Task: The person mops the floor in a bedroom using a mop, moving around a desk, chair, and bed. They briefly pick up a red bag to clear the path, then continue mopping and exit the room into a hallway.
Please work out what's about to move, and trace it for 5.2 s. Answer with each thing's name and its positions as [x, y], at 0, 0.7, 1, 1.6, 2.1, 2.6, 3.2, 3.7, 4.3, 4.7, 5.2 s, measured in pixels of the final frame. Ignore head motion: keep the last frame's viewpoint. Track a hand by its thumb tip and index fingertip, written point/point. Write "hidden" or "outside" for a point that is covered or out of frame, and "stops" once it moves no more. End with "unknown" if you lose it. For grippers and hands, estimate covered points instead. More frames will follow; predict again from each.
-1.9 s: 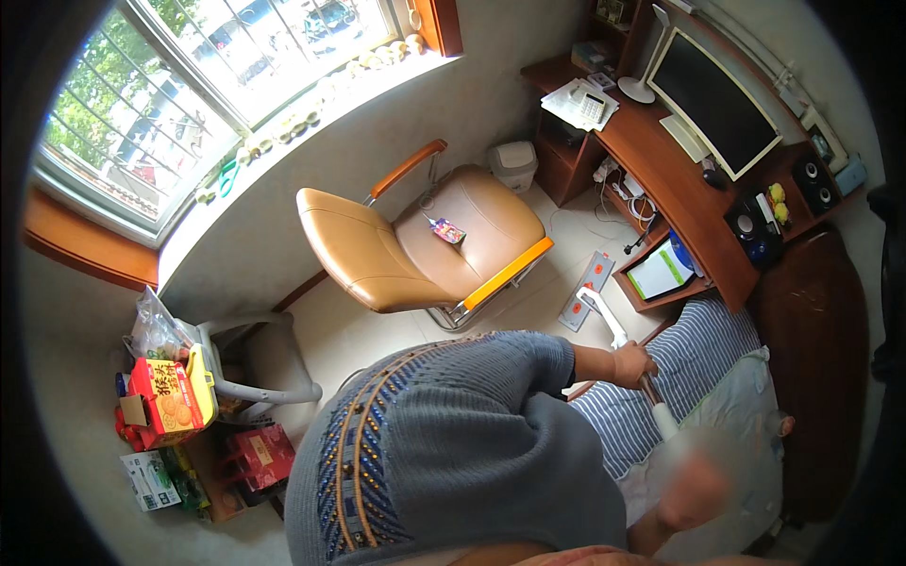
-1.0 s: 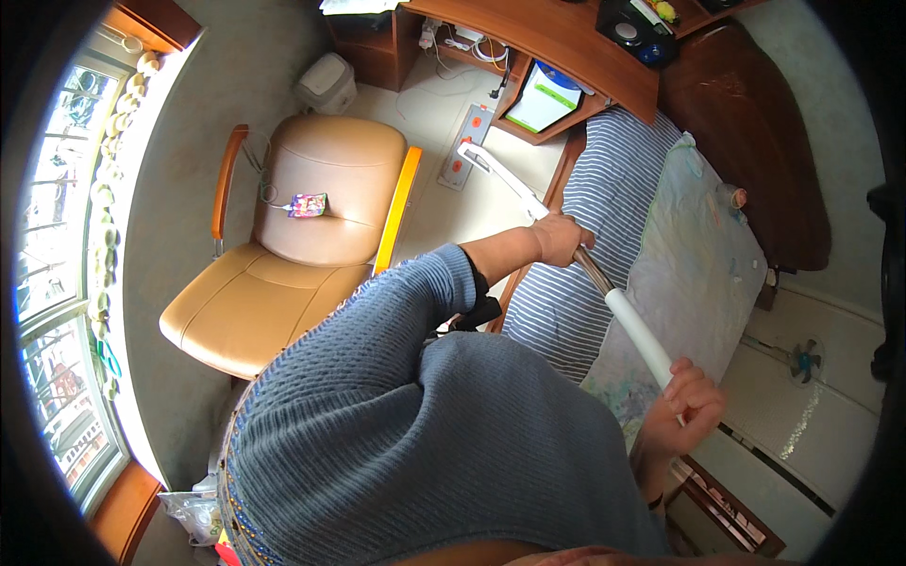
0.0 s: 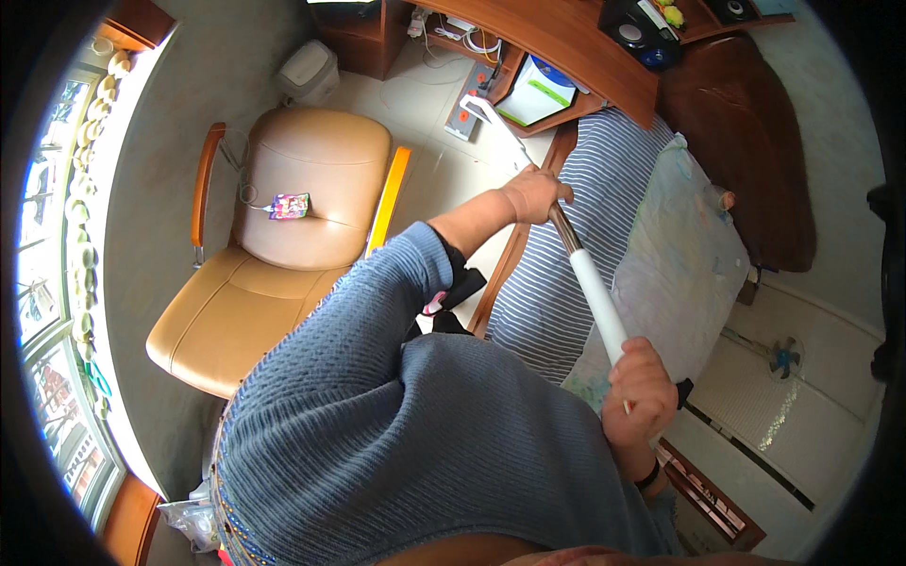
white-handled flat mop: [522, 161] [511, 185] [516, 217] [522, 139] [426, 98] [394, 71] [363, 26] outside outside outside [352, 28]
left hand: [552, 211]/[564, 204] [557, 229]/[563, 223] [573, 251]/[578, 245] [569, 170]/[574, 160] [375, 69]/[376, 75] [320, 57]/[323, 59] [286, 6]/[289, 4] outside outside outside [277, 8]/[282, 1]
right hand: [638, 380]/[624, 393] [713, 366]/[683, 383] [780, 421]/[747, 430] [748, 302]/[706, 247] [698, 132]/[692, 114] [579, 32]/[589, 25] [547, 51]/[556, 27] stops

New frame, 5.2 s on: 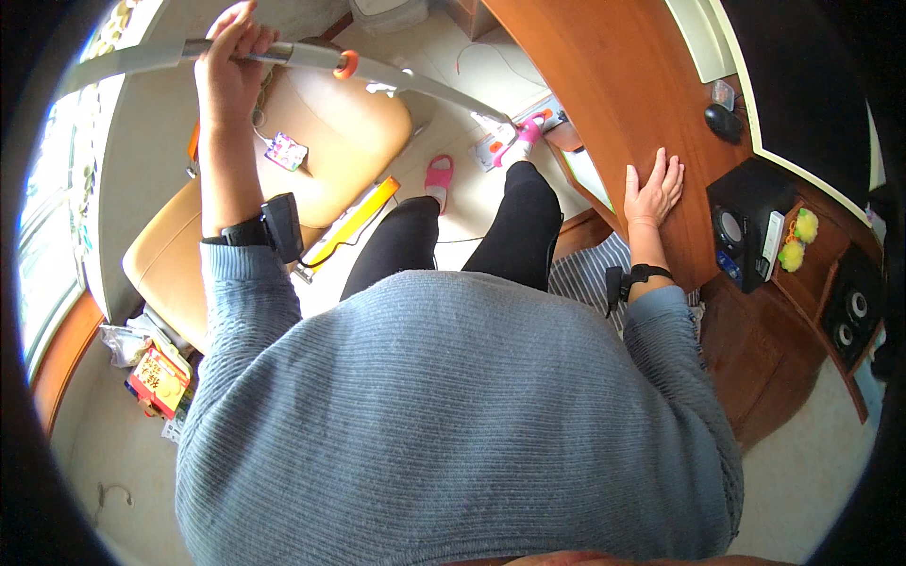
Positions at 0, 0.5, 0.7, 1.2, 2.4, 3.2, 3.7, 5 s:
white-handled flat mop: [344, 64] [306, 128] [308, 136] [354, 82] [344, 104] [378, 76] [439, 53] [398, 128]
left hand: [241, 22]/[251, 9] [202, 123]/[205, 126] [208, 136]/[208, 136] [242, 49]/[245, 46] outside outside outside [369, 6]/outside

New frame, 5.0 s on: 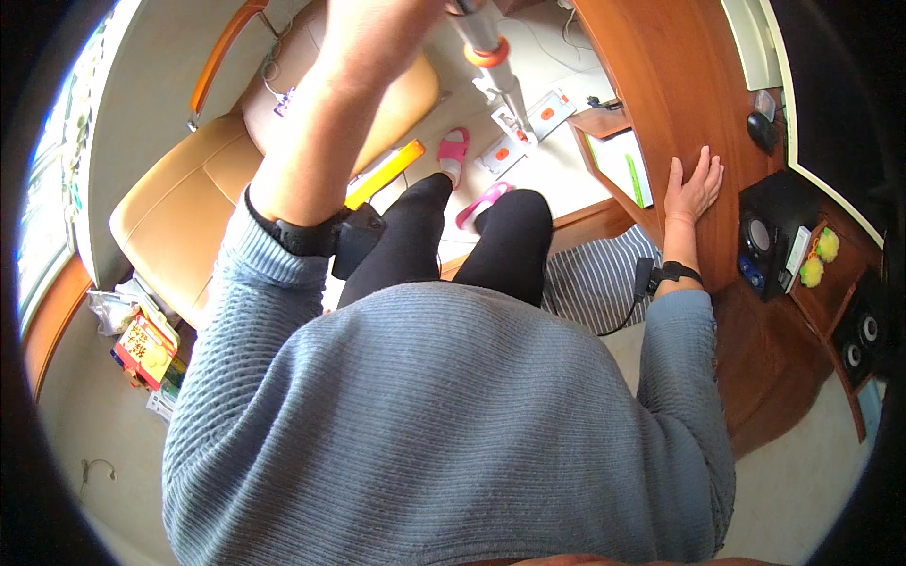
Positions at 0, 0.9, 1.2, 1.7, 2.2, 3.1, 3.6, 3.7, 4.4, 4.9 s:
white-handled flat mop: [488, 55] [534, 456] [521, 471] [538, 383] [480, 392] [526, 364] [454, 369] [449, 381] [465, 419] [458, 352]
left hand: outside [557, 386]/[560, 377] [546, 395]/[552, 394] [578, 308]/[589, 290] [527, 314]/[536, 296] [560, 291]/[568, 277] [507, 280]/[509, 260] [494, 290]/[504, 274] [523, 319]/[537, 311] [518, 240]/[529, 239]
right hand: [674, 157]/[705, 145] outside outside [453, 564]/[478, 553] [400, 565]/[427, 562] [458, 550]/[471, 557] [378, 545]/[415, 558] [381, 553]/outside outside [371, 539]/[403, 556]

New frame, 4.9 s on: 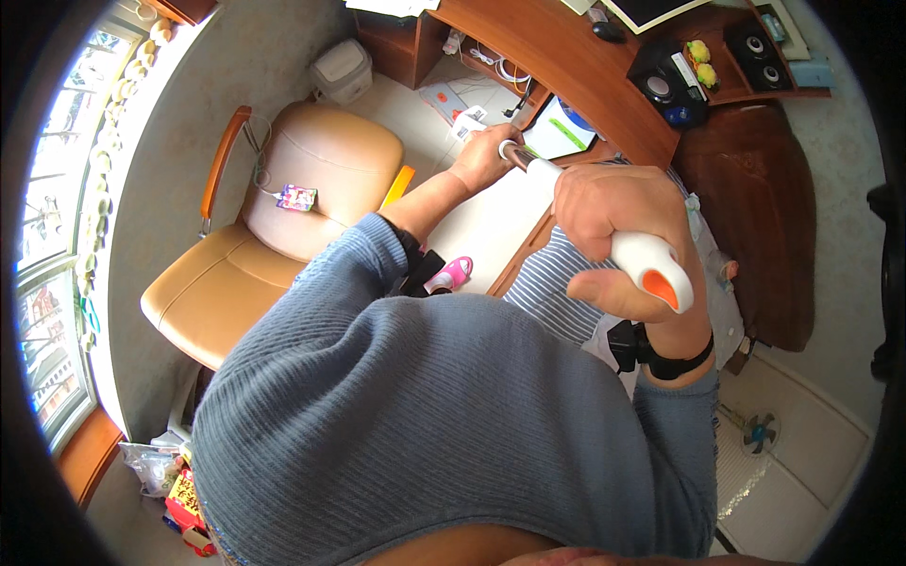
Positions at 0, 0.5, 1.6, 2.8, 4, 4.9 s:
white-handled flat mop: [515, 154] [513, 200] [581, 260] [571, 256] [559, 334] [493, 391]
left hand: [511, 146]/[517, 143] [516, 201]/[516, 186] [563, 263]/[572, 248] [561, 269]/[566, 259] [557, 310]/[561, 303] [504, 342]/[501, 330]
right hand: [562, 292]/[605, 252] [631, 411]/[680, 338] [698, 452]/[719, 412] [700, 455]/[717, 412] [598, 507]/[621, 491] [492, 529]/[513, 533]

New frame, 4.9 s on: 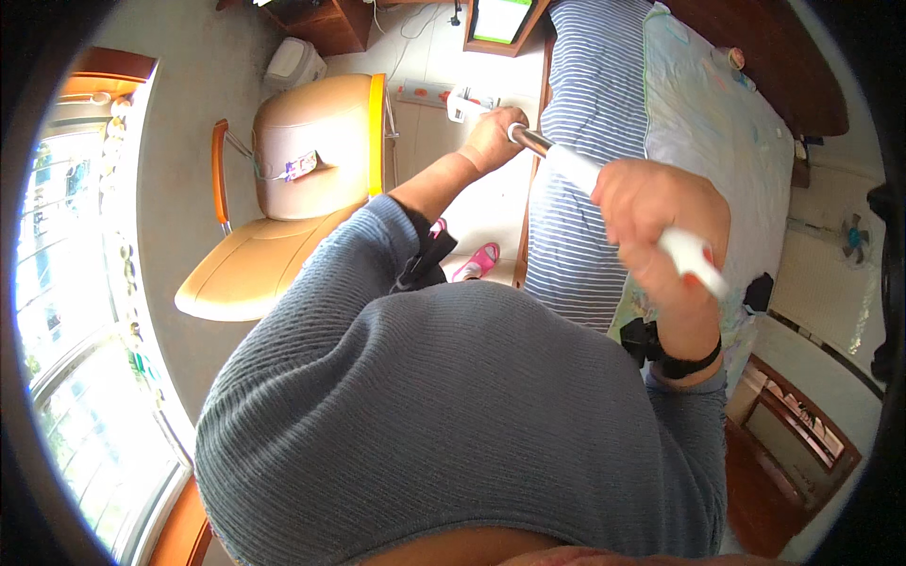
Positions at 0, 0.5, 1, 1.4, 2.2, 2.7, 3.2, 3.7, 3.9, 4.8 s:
white-handled flat mop: [525, 137] [525, 203] [550, 84] [551, 105] [560, 452] [519, 450] [528, 439] [542, 458] [552, 463] [531, 487]
tan leather armchair: [294, 198] [294, 198] [294, 198] [294, 198] [294, 198] [304, 177] [305, 173] [328, 185] [335, 173] [402, 185]
left hand: [535, 141]/[524, 130] [537, 217]/[538, 201] [560, 102]/[562, 91] [559, 114]/[558, 103] [556, 416]/[562, 405] [336, 273]/[312, 242] [334, 261]/[317, 251] [440, 215]/[425, 205] [456, 209]/[441, 196] [515, 294]/[508, 277]
right hand: [615, 265]/[651, 247] [706, 455]/[738, 386] [671, 123]/[671, 131] [622, 148]/[615, 147] [626, 561]/[628, 558] [661, 542]/[655, 540] [674, 536]/[666, 533] [661, 541]/[654, 542] [652, 545]/[647, 544] outside

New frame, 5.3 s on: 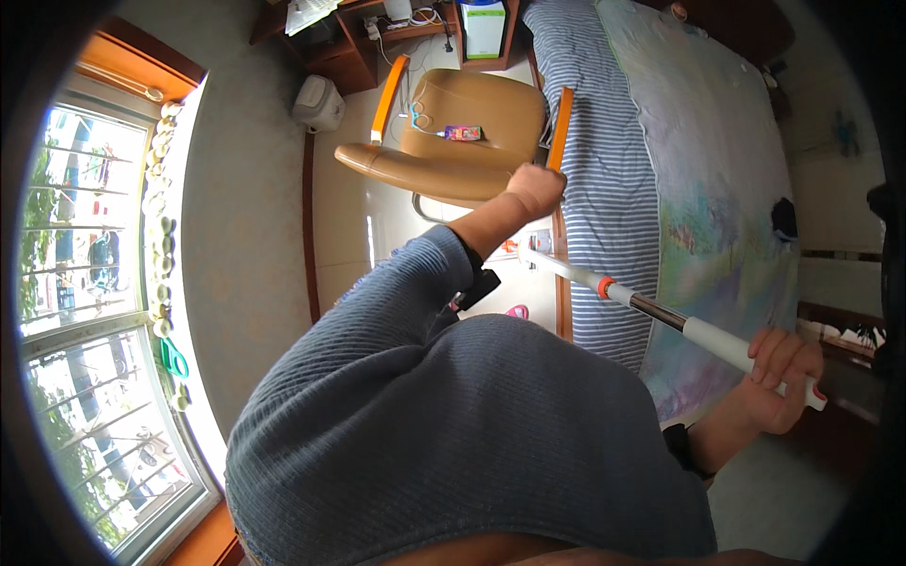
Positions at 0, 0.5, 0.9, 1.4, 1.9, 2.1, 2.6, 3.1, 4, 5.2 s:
white-handled flat mop: [606, 287] [610, 266] [620, 296] [614, 282] [392, 198] [337, 161] [335, 93] [323, 95] [309, 142] [258, 156]
tan leather armchair: [460, 146] [468, 139] [476, 107] stops
left hand: [557, 198]/[551, 191] [561, 179]/[546, 165] [592, 118]/[574, 101] [617, 288]/[619, 263] [466, 222]/[455, 210] [399, 166]/[397, 163] [381, 93]/[381, 88] [370, 94]/[369, 90] [380, 131]/[370, 138] [337, 128]/[326, 138]
right hand: [791, 371]/[788, 378] [797, 367]/[791, 374] [784, 403]/[781, 404] [795, 391]/[782, 351] unknown

